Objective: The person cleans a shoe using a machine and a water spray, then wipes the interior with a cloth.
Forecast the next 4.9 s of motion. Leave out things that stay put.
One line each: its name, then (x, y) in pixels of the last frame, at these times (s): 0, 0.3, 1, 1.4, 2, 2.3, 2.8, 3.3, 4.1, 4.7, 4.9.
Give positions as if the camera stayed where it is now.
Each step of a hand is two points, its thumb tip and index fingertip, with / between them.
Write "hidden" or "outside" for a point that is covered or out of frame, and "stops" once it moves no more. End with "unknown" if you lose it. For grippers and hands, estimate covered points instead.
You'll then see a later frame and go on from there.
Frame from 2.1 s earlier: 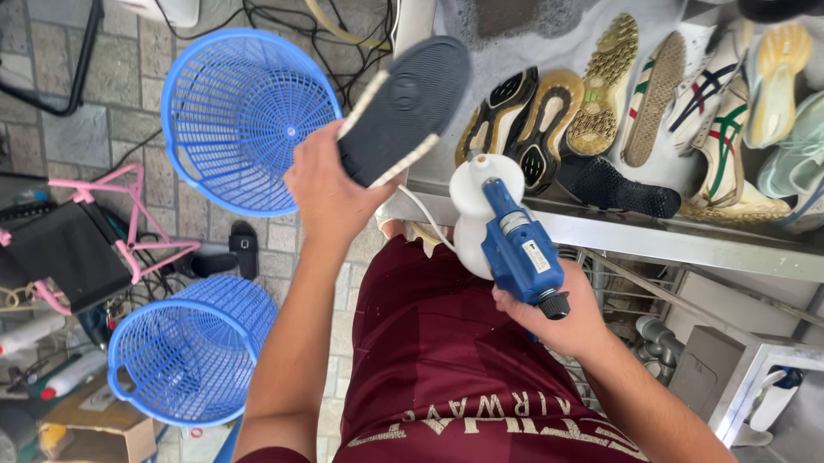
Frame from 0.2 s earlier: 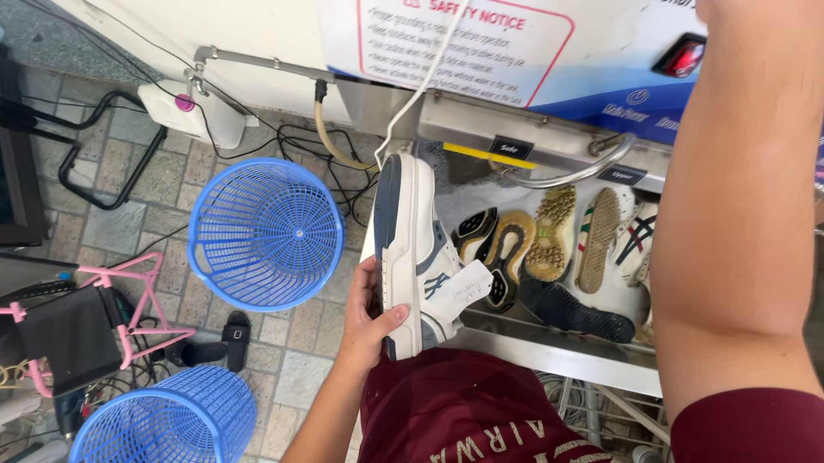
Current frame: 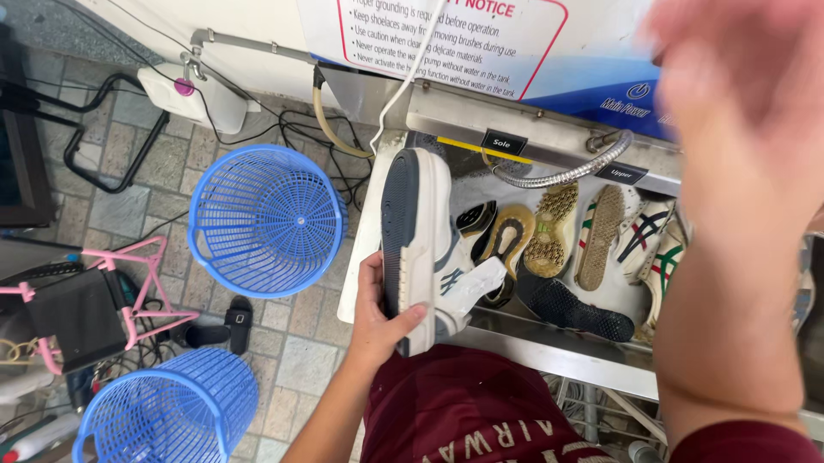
white sneaker with dark sole: (420, 251) (444, 257) (449, 227) (470, 212) (466, 224) (468, 236) (475, 208) (474, 245) (481, 208) (466, 210) (502, 225)
left hand: (426, 307)/(393, 251) (461, 285)/(416, 252) (438, 147)/(472, 171) (443, 121)/(479, 127) (440, 119)/(476, 124) (438, 123)/(473, 126) (429, 119)/(462, 120) (451, 129)/(483, 132) (432, 127)/(461, 124) stops
right hand: (617, 163)/(640, 103) (462, 352)/(493, 273) (466, 263)/(477, 237) (485, 199)/(511, 185) (436, 257)/(460, 220) (445, 280)/(471, 237) (461, 202)/(475, 182) (447, 293)/(497, 245) (461, 198)/(491, 179) (457, 184)/(487, 165) (489, 230)/(523, 190)

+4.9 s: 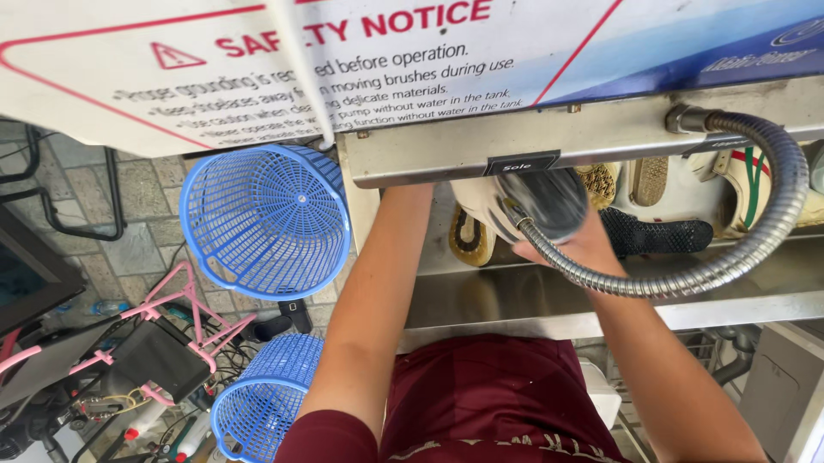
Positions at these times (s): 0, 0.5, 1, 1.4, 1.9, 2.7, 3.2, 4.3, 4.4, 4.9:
white sneaker with dark sole: (521, 206) (485, 201) (471, 192) (468, 193) (464, 191) (467, 191) (484, 195) (481, 265) (480, 269) (465, 194)
left hand: (392, 106)/(421, 85) (415, 218)/(397, 148) (383, 181)/(369, 151) (378, 193)/(373, 156) (371, 200)/(368, 155) (371, 203)/(370, 154) (370, 215)/(379, 158) (387, 327)/(368, 224) (401, 338)/(365, 229) (408, 219)/(380, 163)
right hand: (514, 247)/(537, 167) (559, 232)/(550, 188) (569, 179)/(554, 138) (585, 156)/(554, 132) (585, 154)/(555, 132) (592, 160)/(566, 135) (603, 182)/(569, 134) (603, 277)/(585, 206) (605, 278)/(582, 210) (524, 198)/(563, 131)

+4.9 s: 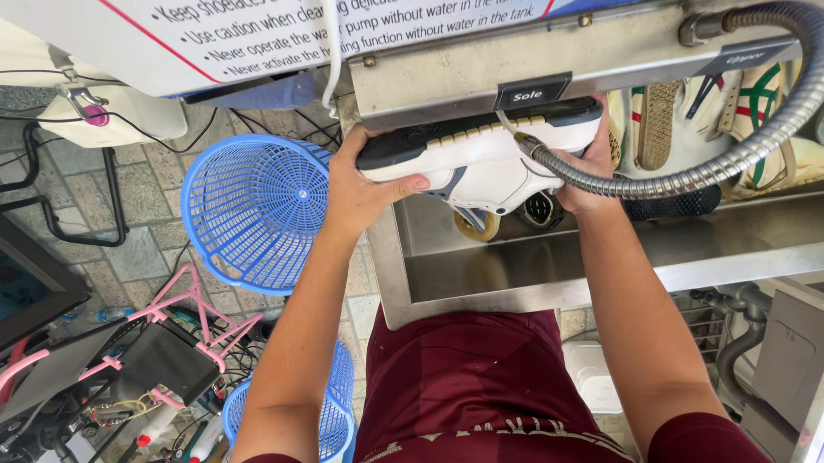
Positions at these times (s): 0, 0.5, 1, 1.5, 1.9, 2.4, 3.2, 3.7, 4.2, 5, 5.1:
white sneaker with dark sole: (483, 157) (479, 150) (476, 148) (486, 150) (485, 140) (511, 144) (531, 183) (509, 206) (501, 192) (519, 249) (521, 256)
left hand: (426, 186)/(394, 131) (428, 160)/(393, 105) (430, 141)/(398, 103) (435, 151)/(401, 118) (441, 141)/(409, 115) (445, 151)/(413, 108) (460, 208)/(431, 115) (428, 106)/(463, 103) (410, 81)/(439, 75) (411, 239)/(445, 177) (418, 249)/(438, 183)
right hand: (546, 157)/(583, 85) (550, 123)/(569, 75) (550, 111)/(564, 76) (559, 114)/(576, 74) (563, 99)/(565, 72) (588, 119)/(602, 82) (580, 255)/(630, 167) (511, 302)/(558, 204) (496, 260)/(543, 166) (675, 269)/(617, 239) (681, 275)/(620, 241)

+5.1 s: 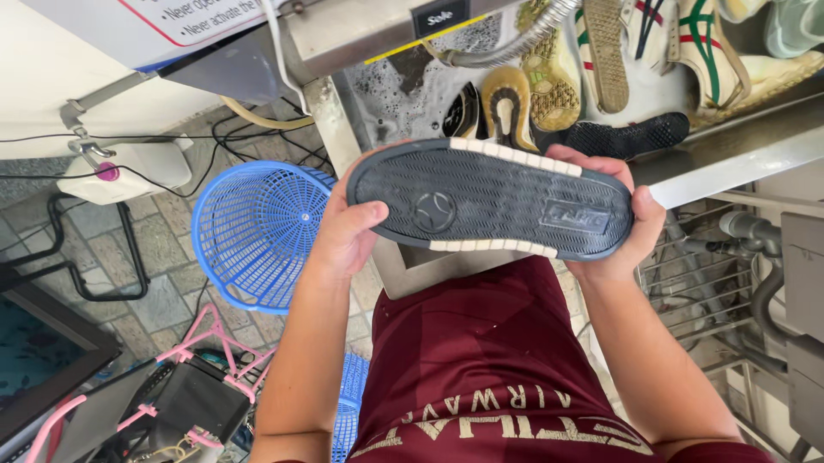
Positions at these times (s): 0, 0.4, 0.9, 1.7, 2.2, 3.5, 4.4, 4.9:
white sneaker with dark sole: (489, 202) (533, 216) (704, 217) (669, 195) (632, 189) (552, 151) (549, 135) (534, 117)
white paper tag: hidden hidden hidden (768, 263) (714, 254) (605, 205) (568, 161) (565, 155)
left hand: (383, 207)/(399, 147) (422, 227)/(425, 158) (667, 252)/(596, 178) (624, 192)/(580, 172) (619, 172)/(574, 158) (489, 89)/(504, 95) (461, 63)/(496, 49) (447, 25)/(480, 10)
right hand: (651, 192)/(587, 173) (719, 195)/(625, 170) outside/(735, 148) outside/(763, 144) (684, 194)/(670, 172) (563, 169)/(537, 159) (531, 122)/(511, 107) (529, 54)/(514, 31)

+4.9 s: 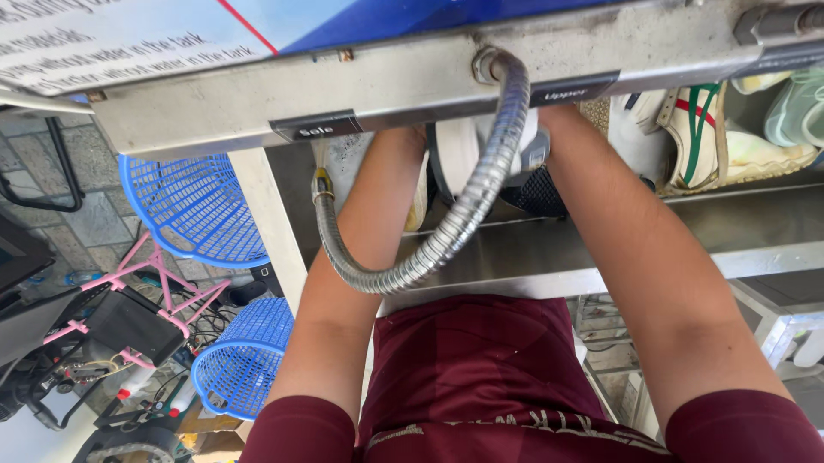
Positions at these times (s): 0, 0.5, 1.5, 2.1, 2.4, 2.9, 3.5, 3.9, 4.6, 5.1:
white sneaker with dark sole: (479, 154) (474, 170) (466, 168) (469, 144) (469, 149) (465, 179) (470, 162) (473, 159) (480, 150) (481, 119)
white paper tag: (499, 207) (496, 200) (483, 239) (514, 136) (548, 81) (502, 219) hidden hidden hidden hidden
left hand: (398, 27)/(443, 13) (439, 57)/(492, 52) (491, 264)/(478, 206) (399, 91)/(449, 88) (409, 81)/(458, 86) (416, 163)/(453, 157) (433, 139)/(461, 124) (404, 170)/(407, 149) (361, 114)/(416, 115) (387, 46)/(412, 32)
right hand: (484, 84)/(471, 55) (465, 139)/(451, 114) (466, 192)/(448, 172) (465, 116)/(453, 90) (464, 111)/(454, 84) (472, 235)/(460, 209) (518, 204)/(471, 188) (492, 200)/(503, 136) (510, 168)/(520, 105) (505, 94)/(508, 61)

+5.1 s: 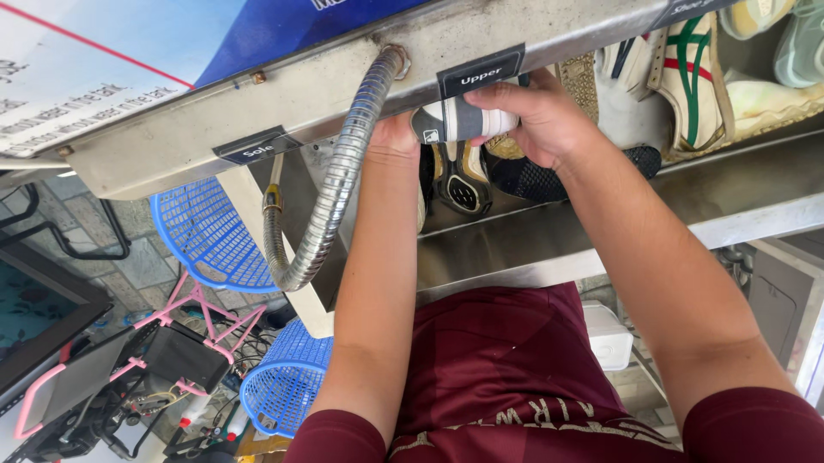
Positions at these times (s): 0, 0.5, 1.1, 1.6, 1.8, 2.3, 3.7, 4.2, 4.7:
white sneaker with dark sole: (463, 122) (496, 167) (479, 167) (473, 144) (465, 136) (464, 120) (461, 188) (471, 212) (477, 322)
left hand: (363, 63)/(386, 45) (355, 148)/(418, 132) (341, 131)/(414, 107) (465, 218)/(459, 147) (462, 190)/(441, 113) (454, 138)/(425, 83) (448, 184)/(429, 129) (466, 247)/(454, 198) (416, 296)/(442, 300)
right hand: (477, 97)/(481, 62) (514, 208)/(532, 99) (487, 213)/(527, 111) (470, 199)/(500, 89) (454, 157)/(491, 78) (449, 147)/(462, 97) (472, 178)/(485, 109) (466, 262)/(502, 161) (464, 341)/(548, 318)

